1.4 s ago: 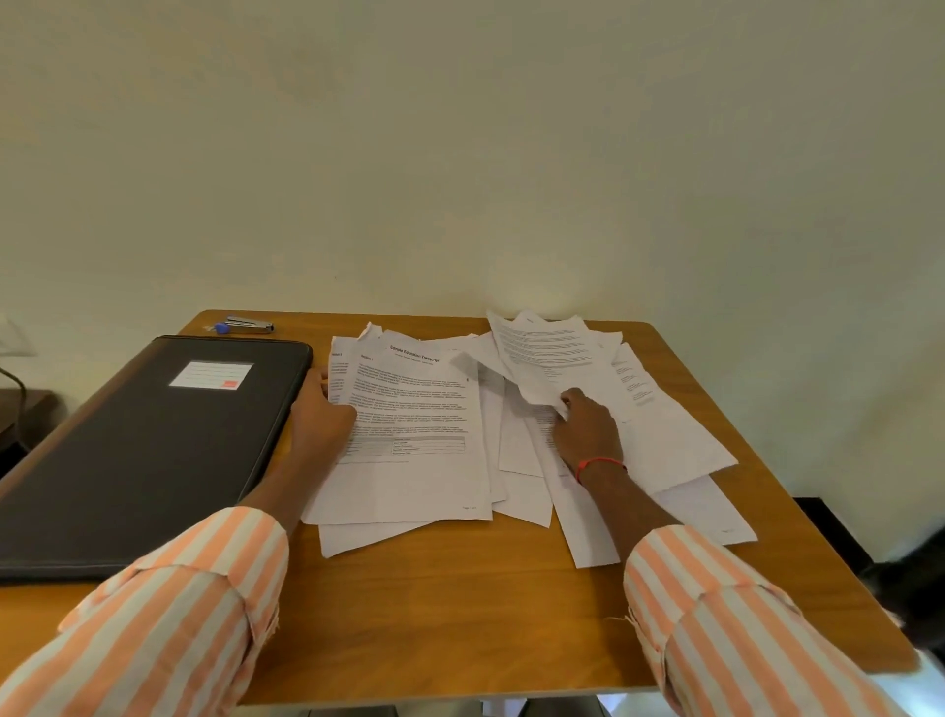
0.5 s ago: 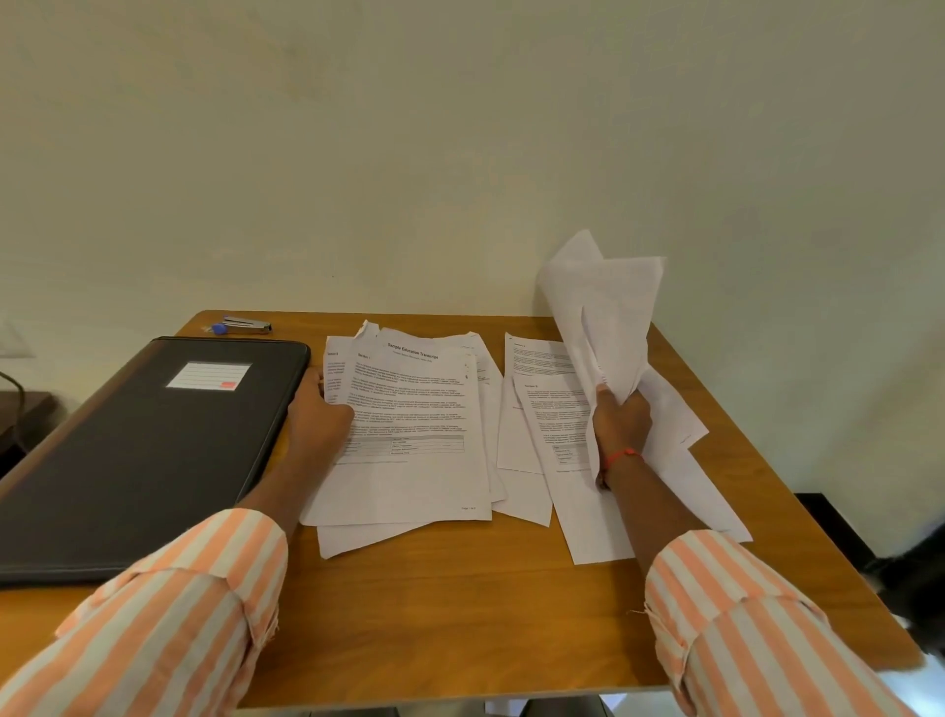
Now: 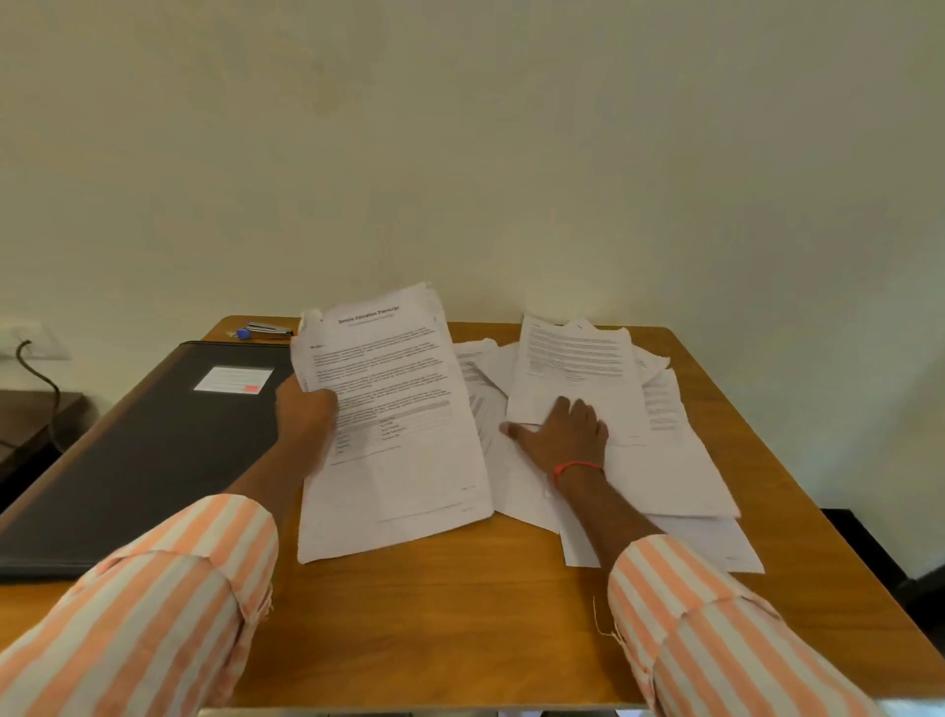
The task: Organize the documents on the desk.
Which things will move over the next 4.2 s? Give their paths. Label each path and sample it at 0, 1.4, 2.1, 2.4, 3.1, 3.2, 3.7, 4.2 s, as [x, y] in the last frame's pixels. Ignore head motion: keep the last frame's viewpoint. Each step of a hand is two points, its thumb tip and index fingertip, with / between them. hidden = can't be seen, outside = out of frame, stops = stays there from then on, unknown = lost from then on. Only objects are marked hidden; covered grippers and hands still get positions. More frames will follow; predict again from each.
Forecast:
stack of printed pages with title page: [391, 414] [418, 470] [415, 461] [419, 459] [431, 439] [425, 427] [424, 408] [426, 365]
printed sheet: hidden [509, 368] [509, 368] [497, 365] [499, 302] [503, 288] [530, 240] [546, 254]
printed sheet: [576, 377] [611, 357] stops
left hand: [331, 400]/[328, 369] [375, 427]/[377, 397] [375, 414]/[383, 406] [368, 407]/[377, 396] [373, 384]/[381, 393] [373, 367]/[382, 379] [370, 361]/[381, 374] [345, 314]/[358, 320]
right hand: [507, 422]/[559, 410] [481, 434]/[518, 408] [501, 385]/[517, 389] [509, 354]/[512, 347] [534, 256]/[526, 255] [539, 231]/[528, 227] [581, 157]/[568, 158] [575, 171]/[563, 179]

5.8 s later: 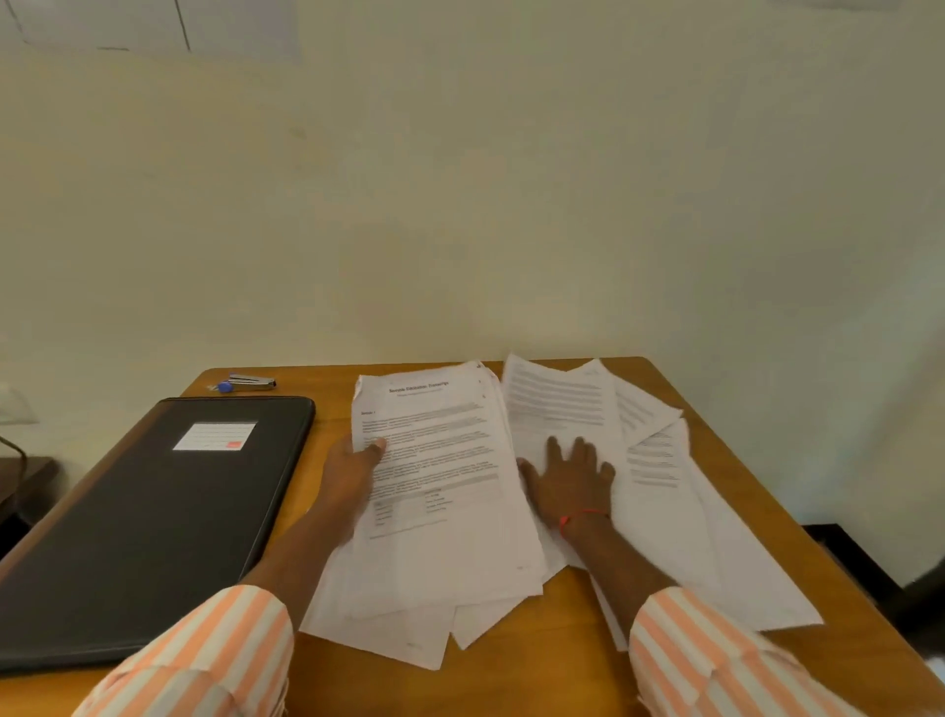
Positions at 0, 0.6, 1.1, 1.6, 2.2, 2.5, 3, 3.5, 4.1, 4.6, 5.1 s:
stack of printed pages with title page: [434, 491] [409, 506] [407, 504] [410, 512] [408, 519] [416, 505] [416, 518] [414, 509] [412, 510] [411, 500] [437, 480]
printed sheet: [564, 418] [516, 432] [509, 436] [495, 413] [481, 412] hidden hidden hidden hidden hidden hidden
printed sheet: [638, 409] [638, 409] [638, 409] [638, 409] [638, 409] [638, 409] [580, 424] [540, 391] [567, 376] [569, 368] [497, 429]
left hand: [382, 440]/[388, 435] [361, 462]/[370, 455] [367, 459]/[370, 449] [373, 462]/[379, 452] [372, 460]/[377, 450] [373, 447]/[376, 439] [376, 464]/[384, 458] [367, 460]/[375, 446] [365, 460]/[372, 447] [365, 456]/[370, 443] [377, 437]/[385, 424]
right hand: [528, 459]/[555, 438] [515, 453]/[570, 439] [549, 434]/[561, 435] [548, 428]/[543, 431] [533, 426]/[529, 427] [514, 485]/[503, 489] [586, 442]/[639, 442] [570, 424]/[575, 402] [594, 418]/[602, 404] [598, 402]/[604, 390] [506, 454]/[495, 438]

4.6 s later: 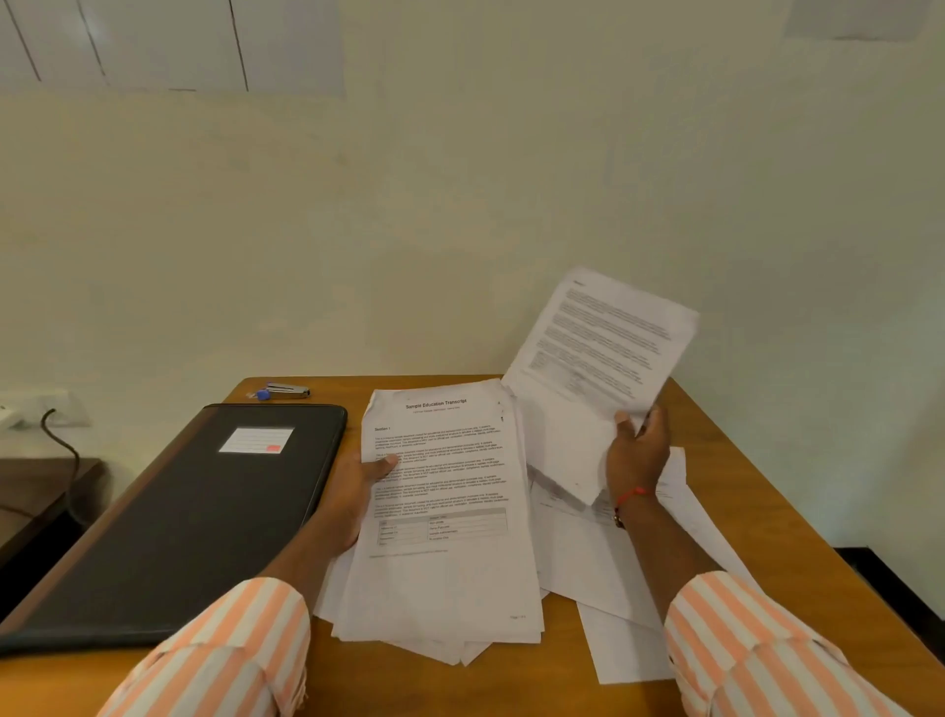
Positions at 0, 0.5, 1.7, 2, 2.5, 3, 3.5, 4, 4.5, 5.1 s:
stack of printed pages with title page: [440, 506] [465, 486] [453, 397] [379, 408] [385, 419] [439, 478] [434, 470] [424, 456] [432, 462] [444, 479]
printed sheet: [595, 380] [529, 436] hidden hidden hidden hidden hidden hidden hidden hidden
printed sheet: hidden [399, 639] [399, 639] [399, 639] [412, 564] [527, 454] [538, 423] [510, 481] hidden hidden
printed sheet: hidden hidden hidden hidden hidden hidden [524, 584] [524, 584] [535, 529] [583, 410]
left hand: [397, 462]/[402, 450] [409, 444]/[416, 432] [405, 412]/[398, 400] [338, 436]/[329, 420] [347, 446]/[343, 432] [400, 476]/[402, 460] [395, 471]/[393, 459] [386, 465]/[386, 454] [390, 468]/[388, 455] [402, 473]/[394, 450]
right hand: [621, 415]/[626, 403] [532, 463]/[521, 447] [490, 427]/[494, 412] [481, 458]/[509, 480] [494, 456]/[509, 443] [554, 453]/[558, 441] [570, 438]/[571, 424] [527, 437]/[524, 449] [518, 470]/[551, 459] [660, 412]/[657, 413]

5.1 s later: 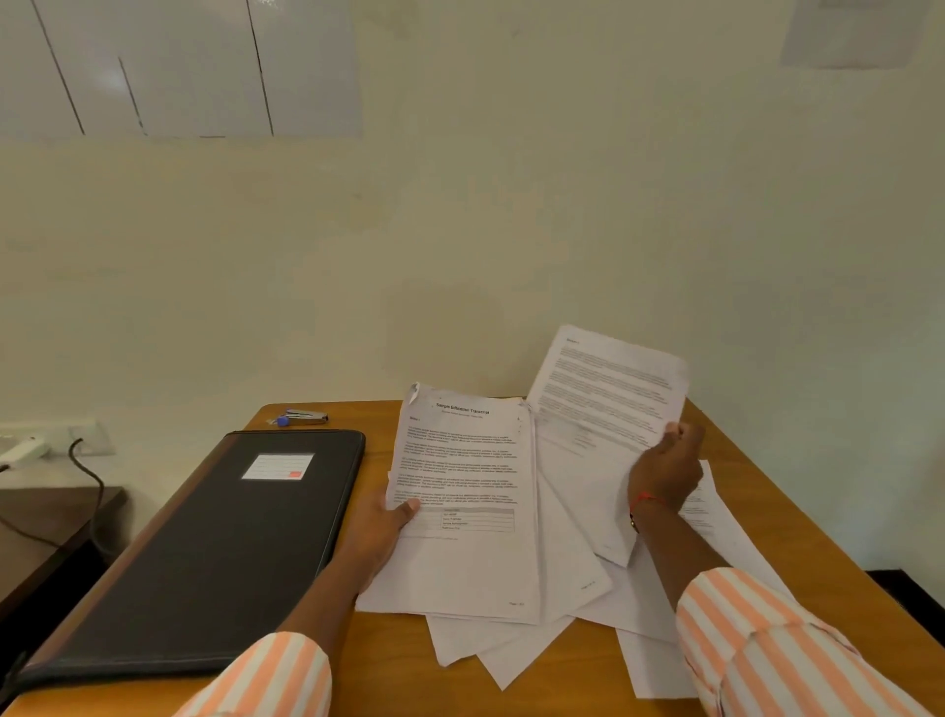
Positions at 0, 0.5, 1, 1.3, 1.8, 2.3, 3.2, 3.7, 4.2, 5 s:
stack of printed pages with title page: [462, 503] [460, 502] [452, 487] [419, 445] [494, 467] [497, 429] [474, 440] [487, 483] [502, 491] [468, 470]
printed sheet: [602, 432] [634, 423] [617, 433] [636, 443] [585, 478] hidden hidden hidden hidden hidden
left hand: [421, 496]/[413, 474] [421, 498]/[418, 477] [413, 494]/[412, 479] [379, 463]/[373, 449] [449, 465]/[441, 452] [442, 434]/[436, 417] [423, 445]/[413, 429] [444, 484]/[437, 468] [428, 471]/[424, 468] [428, 474]/[421, 458]
right hand: [678, 432]/[674, 433] [713, 435]/[711, 432] [703, 436]/[698, 438] [716, 446]/[716, 449] [592, 441]/[583, 449] [551, 419]/[556, 410] [567, 432]/[556, 452] [571, 457]/[568, 464] [549, 477]/[549, 459] [587, 446]/[588, 450]

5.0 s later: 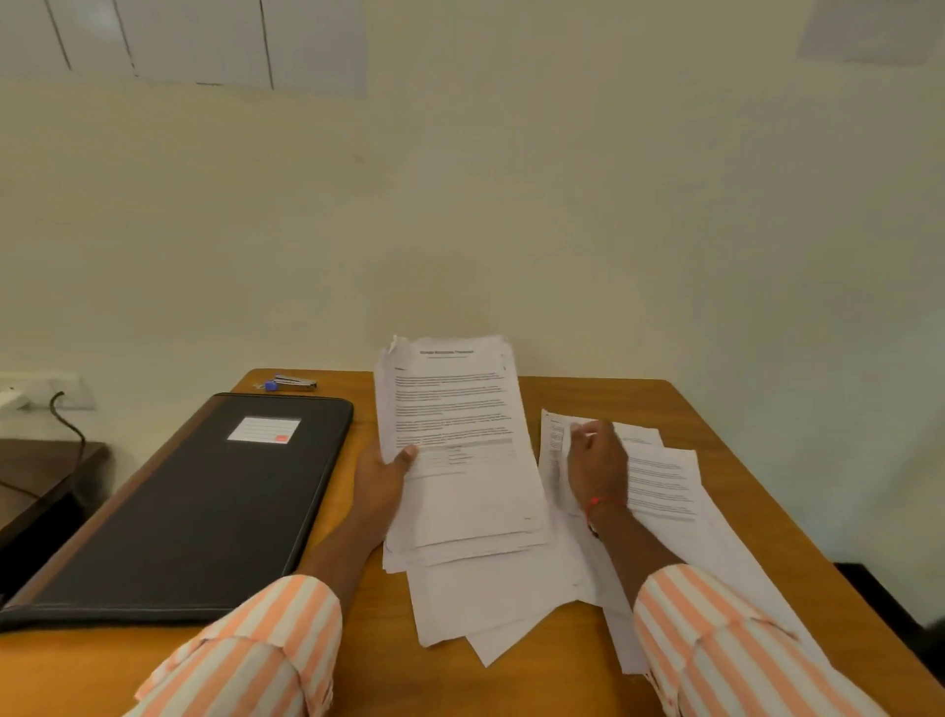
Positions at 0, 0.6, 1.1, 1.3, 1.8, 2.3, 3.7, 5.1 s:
printed sheet: [650, 517] [631, 518] [636, 417] [637, 379] [635, 388] [640, 396] hidden hidden
printed sheet: [723, 562] [723, 562] [723, 562] [723, 562] [723, 562] [723, 562] [641, 543] [600, 414]
right hand: [575, 428]/[575, 431] [646, 473]/[697, 478] [707, 394]/[718, 404] [712, 358]/[724, 365] [707, 358]/[718, 363] [720, 364]/[728, 369] [642, 461]/[675, 458] [687, 379]/[686, 384]

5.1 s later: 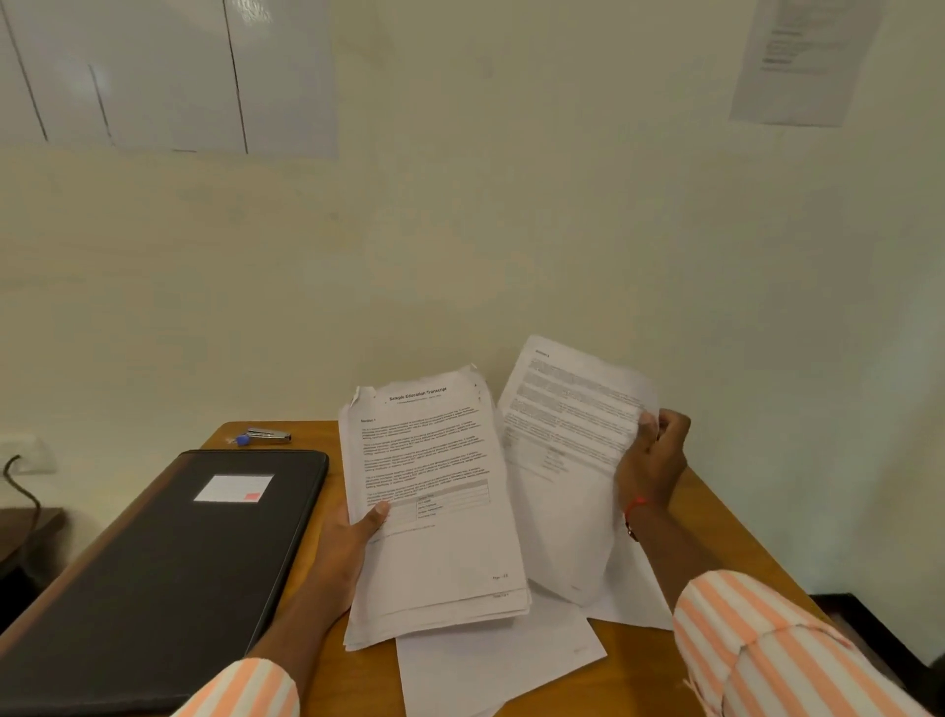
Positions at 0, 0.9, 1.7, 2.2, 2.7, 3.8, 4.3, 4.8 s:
stack of printed pages with title page: [431, 500] [445, 510] [472, 418] [464, 463] [396, 478] [391, 492] [446, 498] [453, 477]
printed sheet: [569, 458] [531, 568] hidden hidden hidden hidden hidden hidden
printed sheet: [487, 650] [487, 650] [487, 650] [487, 650] [482, 619] [533, 486] [513, 536] hidden
left hand: [390, 505]/[387, 486] [401, 506]/[400, 488] [424, 397]/[401, 387] [412, 429]/[393, 431] [345, 487]/[341, 475] [355, 500]/[359, 489] [394, 481]/[396, 474] [400, 456]/[382, 436]
right hand: [652, 417]/[652, 422] [521, 444]/[514, 460] [521, 394]/[533, 383] [504, 438]/[513, 419] [495, 533]/[533, 526] [573, 467]/[579, 463] [502, 483]/[505, 477] [501, 457]/[504, 439]

